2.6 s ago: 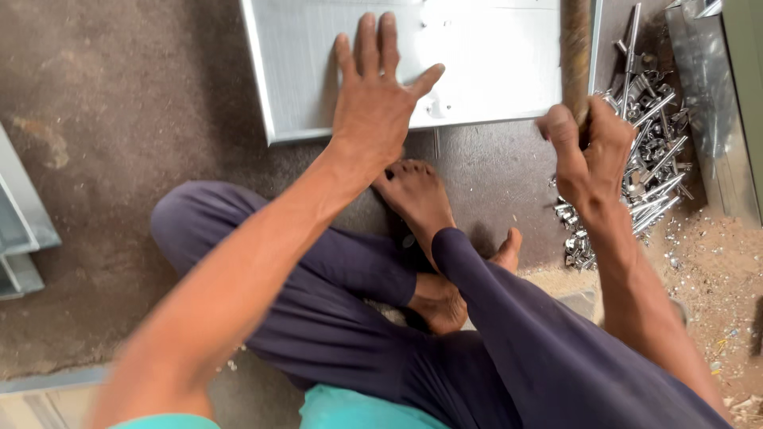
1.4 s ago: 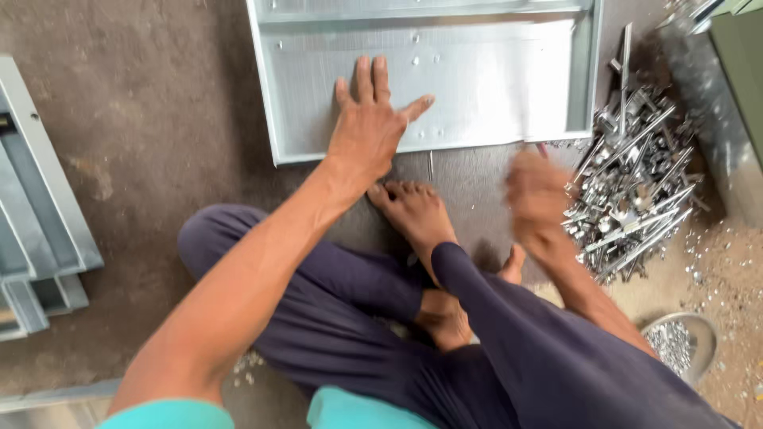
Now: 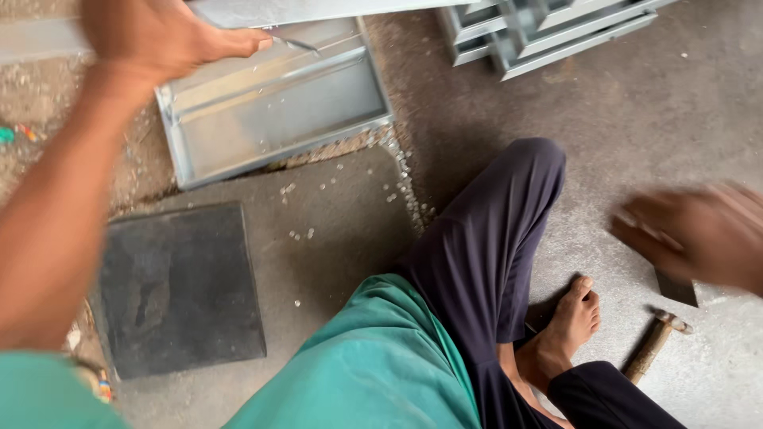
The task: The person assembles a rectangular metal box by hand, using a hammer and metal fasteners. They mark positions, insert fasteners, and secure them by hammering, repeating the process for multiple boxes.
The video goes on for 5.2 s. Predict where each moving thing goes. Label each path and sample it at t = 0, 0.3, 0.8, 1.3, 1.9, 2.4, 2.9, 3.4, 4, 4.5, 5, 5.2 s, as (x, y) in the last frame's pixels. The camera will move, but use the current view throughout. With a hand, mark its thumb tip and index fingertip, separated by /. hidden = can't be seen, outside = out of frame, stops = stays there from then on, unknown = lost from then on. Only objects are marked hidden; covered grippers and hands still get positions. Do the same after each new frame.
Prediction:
galvanized metal box panel: (316, 7) (246, 70) (230, 97) (224, 96) (233, 91) (230, 96) (211, 90) (240, 102) hidden hidden (444, 95) (444, 95)
dark steel anvil block: (691, 286) (691, 286) (691, 286) (691, 286) (691, 286) (691, 286) (691, 286) (691, 286) (691, 286) (691, 286) (691, 244) (668, 273)
left hand: (250, 43)/(178, 10) (250, 142)/(228, 139) (156, 190)/(148, 186) (164, 190)/(142, 185) (170, 177)/(170, 171) (186, 208)/(176, 187) (163, 203)/(158, 188) (249, 168)/(242, 166) outside outside (639, 240)/(690, 227) (625, 266)/(696, 263)
right hand: (561, 219)/(574, 223) (387, 91)/(381, 57) (349, 110)/(343, 98) (348, 95)/(341, 86) (360, 81)/(354, 70) (357, 96)/(351, 85) (352, 91)/(343, 88) (404, 98)/(407, 90) outside outside (704, 291)/(712, 283) outside

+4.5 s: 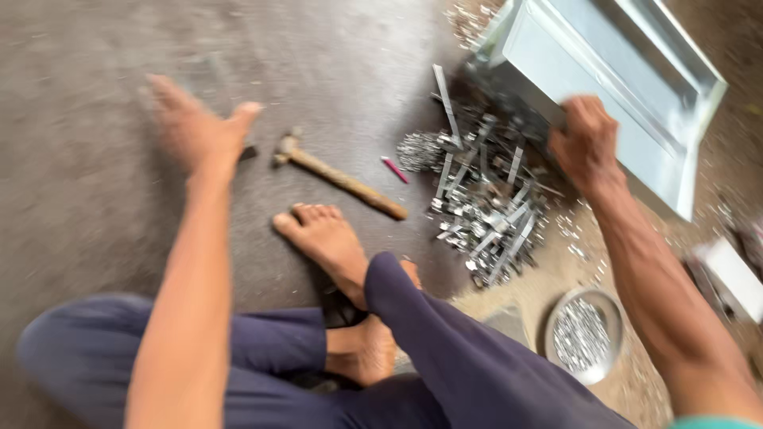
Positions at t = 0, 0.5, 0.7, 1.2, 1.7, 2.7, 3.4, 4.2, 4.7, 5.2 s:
galvanized metal box panel: (608, 89) (586, 58) (464, 52) (332, 139) (323, 119) (331, 147) stops
wooden-handled hammer: (337, 179) (337, 179) (337, 179) (337, 179) (337, 179) (508, 284) (506, 293) (464, 293) stops
dark steel anvil block: (221, 113) (342, 153) (358, 187) hidden hidden hidden hidden hidden hidden hidden
steel latch bolt with hasp: hidden hidden hidden hidden hidden hidden hidden hidden (558, 242) (480, 176)
left hand: (264, 90)/(147, 57) (325, 185)/(337, 130) (337, 217)/(362, 156) (267, 206)/(251, 182) (270, 204)/(271, 204) (460, 225)/(462, 218) (469, 217)/(473, 210) (467, 247)/(462, 246) (296, 162)/(301, 152) (347, 175)/(341, 167)
right hand: (545, 111)/(546, 106) (383, 169)/(382, 156) (582, 29)/(568, 25) (460, 180)/(456, 183) (473, 205)/(476, 201) (492, 311)/(487, 305) (490, 321)/(499, 312) (503, 225)/(517, 215) (571, 243)/(589, 233) (480, 213)/(469, 214)

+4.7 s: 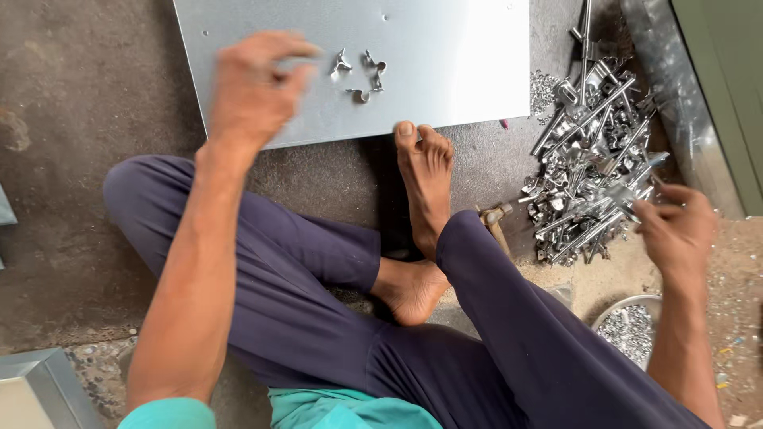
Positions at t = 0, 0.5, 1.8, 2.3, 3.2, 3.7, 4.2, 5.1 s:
steel latch bolt with hasp: (620, 200) (542, 105) (479, 118) (391, 177) (391, 75) (367, 86) (364, 88) (368, 94)
small steel bolt bracket: (358, 94) (360, 84) (411, 116) (386, 199) (373, 82) (366, 105) (364, 106) (367, 113)
small steel bolt bracket: (341, 62) (341, 62) (341, 62) (393, 89) (431, 50) (365, 48) (365, 50) (355, 37)
small steel latch staple: (376, 69) (376, 69) (376, 69) hidden hidden (404, 90) (402, 95) (403, 102)
left hand: (306, 69)/(313, 57) (369, 91)/(363, 81) (408, 105)/(399, 100) (376, 84)/(396, 84) (354, 125)/(354, 121) (351, 112)/(348, 100) (362, 67)/(351, 57) unknown
right hand: (638, 202)/(665, 193) (531, 154)/(516, 154) (492, 152)/(472, 152) (431, 180)/(417, 181) (412, 112)/(398, 91) (398, 107)/(390, 76) (408, 104)/(388, 76) (413, 110)/(394, 79)

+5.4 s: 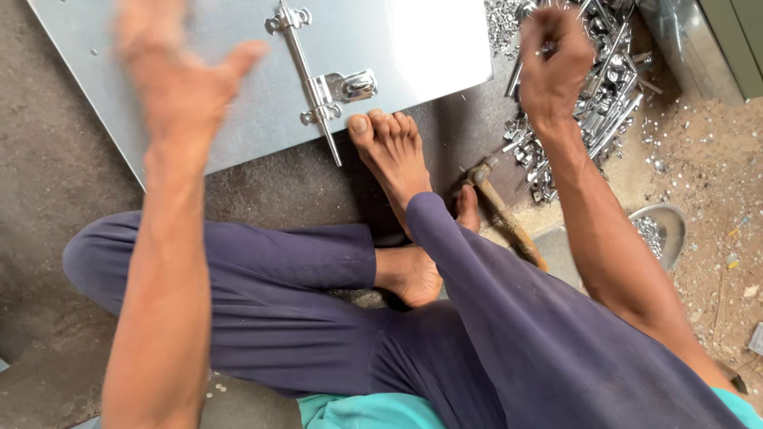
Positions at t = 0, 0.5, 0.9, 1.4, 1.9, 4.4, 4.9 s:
pink marker pen: hidden hidden (454, 67) (302, 133) (301, 133) (362, 82) (303, 134)
steel latch bolt with hasp: (315, 87) (315, 87) (309, 90) (302, 93) (299, 96) hidden (284, 113)
small steel bolt bracket: (321, 114) (321, 114) (313, 113) (304, 112) (301, 114) hidden (290, 138)
left hand: (244, 54)/(172, 12) (186, 89)/(103, 60) unknown
right hand: (519, 21)/(523, 15) (503, 67)/(505, 40) (449, 78)/(449, 71) (317, 123)/(305, 113) (314, 123)/(307, 114) (379, 73)/(367, 77) (338, 123)/(323, 113)

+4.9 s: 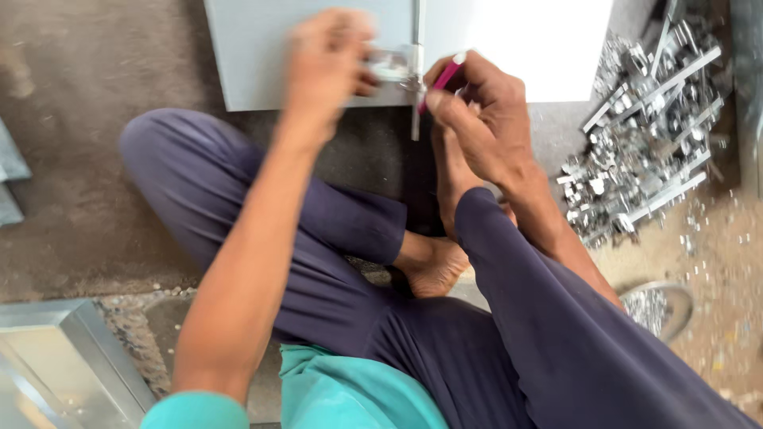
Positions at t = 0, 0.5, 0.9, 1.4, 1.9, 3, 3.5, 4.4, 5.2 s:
galvanized metal box panel: (405, 29) (405, 29) (405, 29) (405, 29) (405, 29) (442, 34) (428, 57) (437, 55) (437, 55)
wooden-handled hammer: (529, 221) (529, 221) (529, 221) (529, 221) (529, 221) (529, 221) (529, 221) (529, 221) (543, 161)
pink marker pen: (441, 81) (471, 82) (470, 77) (465, 66) (514, 138) (553, 123) stops
steel latch bolt with hasp: (416, 60) (409, 71) (409, 70) (410, 70) (434, 60) (403, 133) stops
small steel bolt bracket: (415, 85) hidden hidden hidden hidden (360, 142) (360, 142) (360, 142) hidden
small steel latch staple: (447, 64) (449, 65) (446, 66) (447, 70) (564, 117) stops
left hand: (371, 28)/(372, 32) (444, 79)/(447, 52) (441, 77)/(442, 55) (440, 80)/(440, 56) (412, 101)/(432, 50) (342, 34)/(362, 46) (341, 96)/(360, 95) (433, 195)/(417, 190) (448, 81)/(451, 59)
right hand: (462, 88)/(453, 73) (474, 86)/(472, 74) (472, 78)/(469, 67) (475, 73)/(474, 61) (509, 131)/(522, 121) (620, 61)/(605, 87) (573, 98)/(564, 112) (528, 252)/(541, 242) (537, 221)/(540, 196)

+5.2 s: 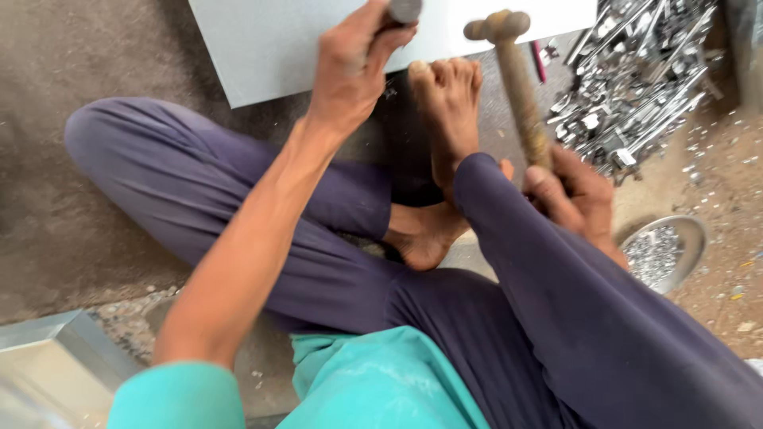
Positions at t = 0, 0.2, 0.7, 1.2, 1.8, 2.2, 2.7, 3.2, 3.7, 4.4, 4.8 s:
wooden-handled hammer: (522, 101) (513, 103) (537, 80) (594, 85) (714, 131) (566, 90) (614, 82) (578, 72) (620, 83) (634, 60) (592, 130)
round steel punch: (402, 12) (407, 17) (419, 26) (411, 6) (444, 13) (449, 14) (431, 25) outside outside outside outside
left hand: (408, 34)/(405, 7) (410, 35)/outside (419, 29)/(424, 5) (415, 11)/outside (443, 28)/outside (447, 23)/outside (429, 33)/(429, 21) outside outside (488, 7)/outside (491, 9)/outside
right hand: (534, 169)/(535, 142) (532, 169)/(532, 143) (562, 154)/(557, 143) (574, 156)/(566, 134) (598, 159)/(595, 147) (560, 160)/(558, 142) (564, 149)/(558, 136) (559, 146)/(558, 134) (588, 138)/(579, 141) (590, 151)/(588, 133) (444, 91)/(446, 83)

